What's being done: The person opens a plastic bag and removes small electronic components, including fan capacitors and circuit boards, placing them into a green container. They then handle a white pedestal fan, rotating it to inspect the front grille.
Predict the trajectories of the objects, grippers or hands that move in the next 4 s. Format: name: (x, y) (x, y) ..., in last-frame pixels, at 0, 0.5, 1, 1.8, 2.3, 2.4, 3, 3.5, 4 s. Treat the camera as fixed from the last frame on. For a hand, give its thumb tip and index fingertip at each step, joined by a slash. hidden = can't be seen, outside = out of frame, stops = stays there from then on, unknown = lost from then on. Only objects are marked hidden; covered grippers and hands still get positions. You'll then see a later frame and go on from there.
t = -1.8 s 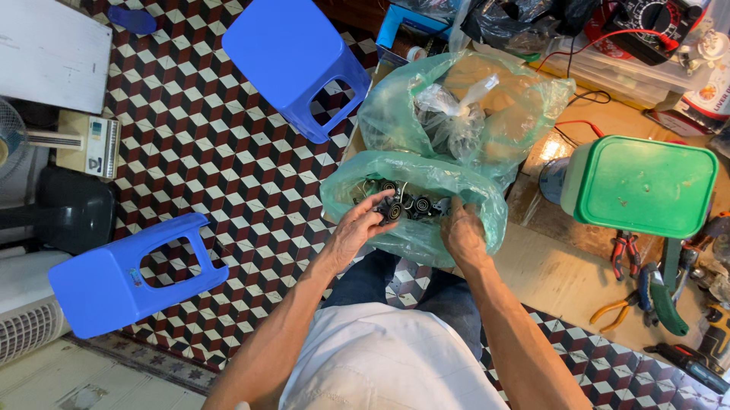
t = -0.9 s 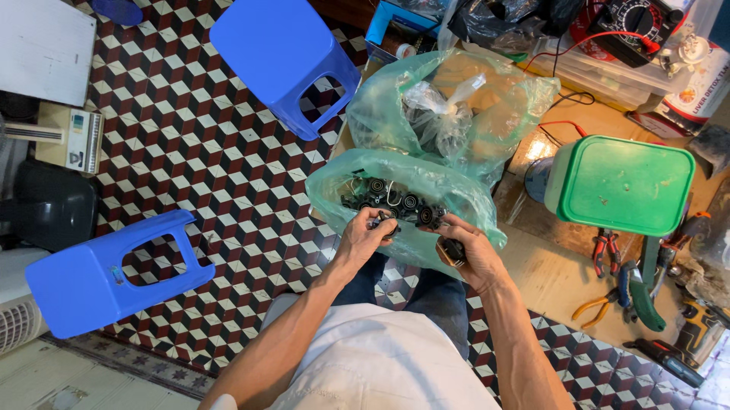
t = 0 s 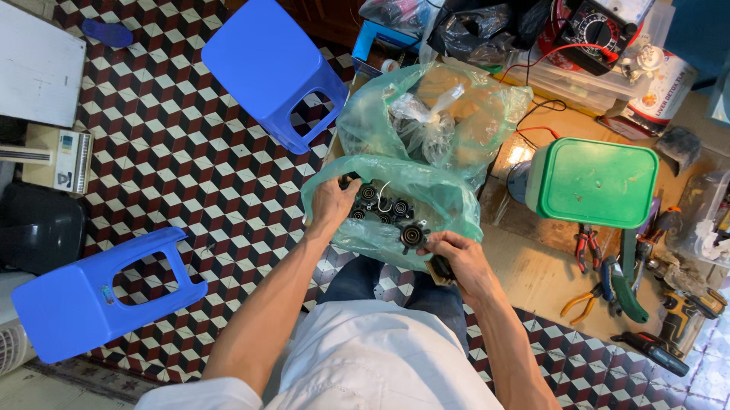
black ringed connector with metal base: (412, 236) (460, 254) (419, 234) (423, 245) (427, 247) (426, 249) (429, 251) (423, 250) (422, 247)
black ringed connector with metal tabs: (347, 181) (360, 209) (372, 253) (390, 268) (370, 238) (369, 239) (372, 246) (374, 242) (378, 239)
worn black and brass switch assembly: (440, 269) (482, 300) (429, 270) (429, 281) stops
left hand: (359, 182)/(349, 182) (368, 219)/(359, 205) (377, 261)/(377, 246) (401, 276)/(397, 261) (375, 246)/(367, 229) (374, 247)/(366, 231) (378, 255)/(366, 237) (382, 250)/(375, 235) (389, 248)/(379, 234)
right hand: (433, 242)/(427, 244) (480, 268)/(473, 267) (433, 247)/(428, 248) (438, 259)/(434, 261) (440, 261)/(435, 261) (439, 262)/(435, 264) (441, 267)/(437, 268) (435, 266)/(432, 267) (435, 263)/(431, 261)

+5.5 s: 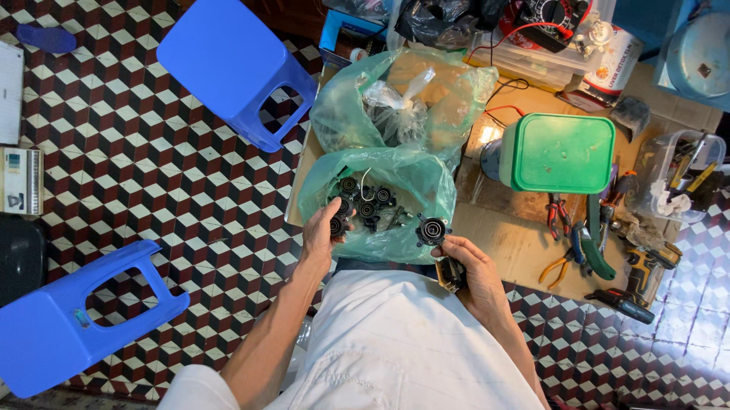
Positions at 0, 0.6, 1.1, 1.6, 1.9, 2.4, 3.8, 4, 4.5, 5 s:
black ringed connector with metal base: (432, 230) (615, 179) (574, 140) stops
black ringed connector with metal tabs: (335, 227) (440, 212) (576, 184) (605, 195) (604, 197) (597, 160) (624, 142) (633, 153) (679, 157) (659, 165)
small round black socket: (343, 206) (440, 182) (552, 154) (559, 164) (556, 168) (561, 138) (576, 114) (563, 114) stops
worn black and brass switch assembly: (451, 274) (630, 230) (625, 185) (685, 179) (682, 175) (693, 149) (690, 146) (681, 138) (678, 106) (659, 119)
left hand: (337, 200)/(345, 206) (447, 184)/(457, 183) (588, 156)/(582, 157) (616, 166)/(612, 166) (613, 168)/(610, 169) (610, 129)/(596, 136) (650, 112)/(621, 123) (666, 112)/(637, 139) (721, 118)/(666, 88) (696, 124)/(653, 102)
right hand: (450, 243)/(443, 240) (642, 200)/(635, 193) (631, 160)/(619, 156) (719, 162)/(688, 156) (715, 160)/(686, 149) (711, 133)/(687, 123) (712, 115)/(682, 116) (702, 109)/(672, 109) (692, 81)/(671, 77) (665, 96)/(645, 89)

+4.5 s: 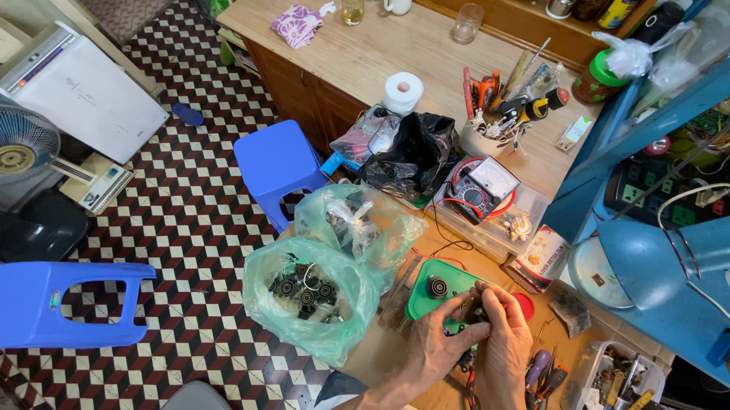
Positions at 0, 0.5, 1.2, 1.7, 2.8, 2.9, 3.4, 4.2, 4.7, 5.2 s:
black ringed connector with metal tabs: (462, 355) (443, 355) (326, 191) hidden (334, 234) (355, 250) (400, 298) (380, 271) (434, 284) (441, 295)
small round black socket: (437, 287) (437, 287) (437, 287) (437, 287) (437, 287) (437, 287) (437, 287) (422, 284) (454, 312) (456, 303)
worn black and brass switch assembly: (477, 311) (461, 316) (424, 260) (343, 165) hidden hidden hidden hidden hidden hidden
knotted clear bag of parts: (351, 225) (351, 225) (351, 225) (353, 256) (339, 224) (340, 230) (339, 237) stops
green plastic bag of assorted parts: (359, 228) (359, 228) (359, 228) (330, 218) (341, 230) stops
left hand: (487, 330)/(471, 293) (466, 328)/(458, 300) (334, 192)/(325, 171) (340, 249)/(347, 234) (329, 237)/(338, 222) (351, 257)/(358, 234) (397, 315)/(400, 281) (378, 285)/(380, 258) (429, 296)/(437, 271) (437, 307)/(449, 284)
right hand: (493, 295)/(484, 287) (473, 300)/(465, 290) (435, 235)/(423, 232) (331, 163)/(337, 166) (401, 305)/(405, 298) (448, 341)/(448, 340) (442, 326)/(459, 304) (415, 290)/(426, 278) (465, 316)/(474, 298) (449, 320)/(463, 310)

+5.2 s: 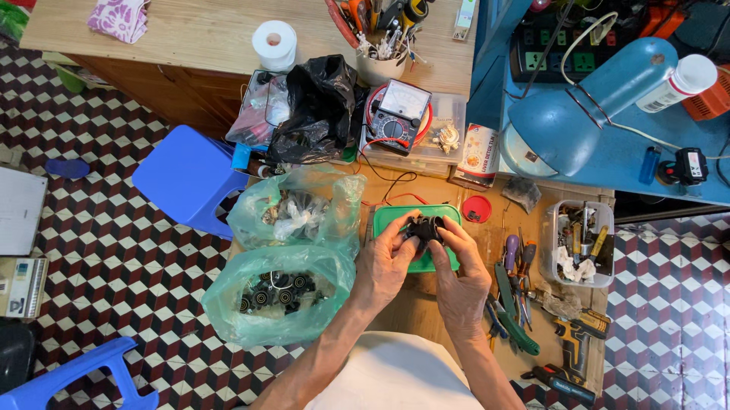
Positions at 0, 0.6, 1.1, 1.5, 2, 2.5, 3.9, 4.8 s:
black ringed connector with metal tabs: (415, 228) (419, 239) (426, 245) (427, 247) (423, 243) (420, 243) (398, 254) (378, 256)
small round black socket: (432, 228) (439, 239) (441, 245) (443, 247) (438, 243) (433, 243) (488, 252) hidden
left hand: (416, 241)/(418, 215) (422, 246)/(432, 225) (420, 251)/(433, 235) (421, 253)/(432, 238) (417, 250)/(427, 235) (412, 250)/(424, 234) (387, 257)/(391, 245) (376, 258)/(374, 252)
right hand: (433, 247)/(441, 232) (436, 256)/(457, 234) (432, 261)/(455, 233) (433, 265)/(456, 240) (431, 260)/(450, 236) (424, 259)/(445, 236) (506, 262)/(488, 258) (443, 287)/(442, 290)

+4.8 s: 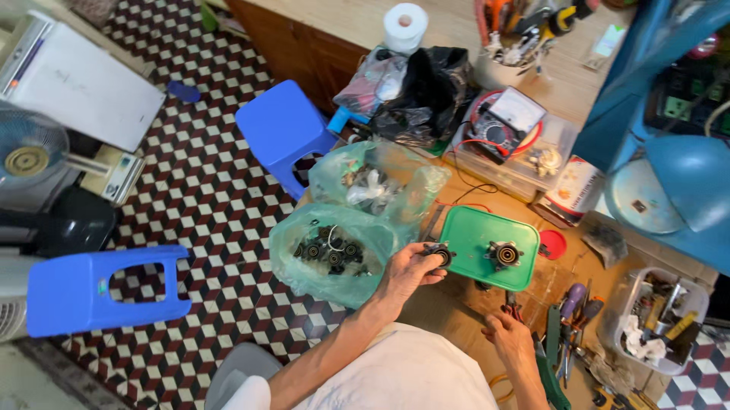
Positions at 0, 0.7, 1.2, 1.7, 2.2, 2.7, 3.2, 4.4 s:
black ringed connector with metal tabs: (439, 255) (414, 305) (294, 369) outside outside outside outside hidden
left hand: (438, 256)/(436, 251) (410, 318)/(407, 300) (273, 402)/(273, 385) outside outside outside outside (384, 300)/(385, 284)
right hand: (488, 312)/(484, 315) (418, 346)/(419, 302) (294, 407)/(272, 369) outside outside outside outside (484, 267)/(493, 258)

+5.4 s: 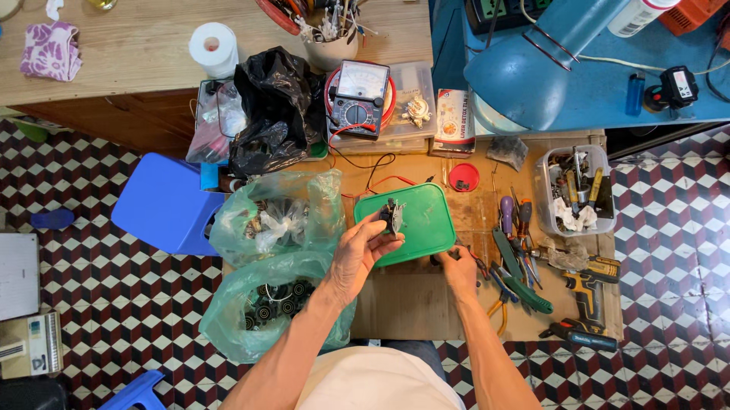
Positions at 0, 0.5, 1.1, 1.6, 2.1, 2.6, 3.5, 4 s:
black ringed connector with metal base: (391, 216) (385, 220) (390, 217) (388, 215) (388, 215) (388, 215) (380, 203) (253, 304)
black ringed connector with metal tabs: (439, 259) (468, 275) (419, 216) (430, 229) (430, 229) (430, 229) (408, 206) hidden
small round black socket: hidden (463, 260) (436, 231) (417, 211) (417, 211) (417, 211) hidden hidden
left hand: (377, 223)/(391, 212) (363, 220)/(382, 222) (395, 240)/(384, 203) (313, 280)/(312, 262) (281, 331)/(274, 316) (229, 337)/(218, 322) (213, 313)/(208, 306) (205, 304)/(206, 318)
right hand: (437, 247)/(444, 249) (485, 267)/(470, 250) (414, 231)/(414, 194) (445, 252)/(462, 223) (301, 339)/(293, 329) (309, 338)/(305, 322) (371, 222)/(379, 189) (247, 328)/(248, 287)

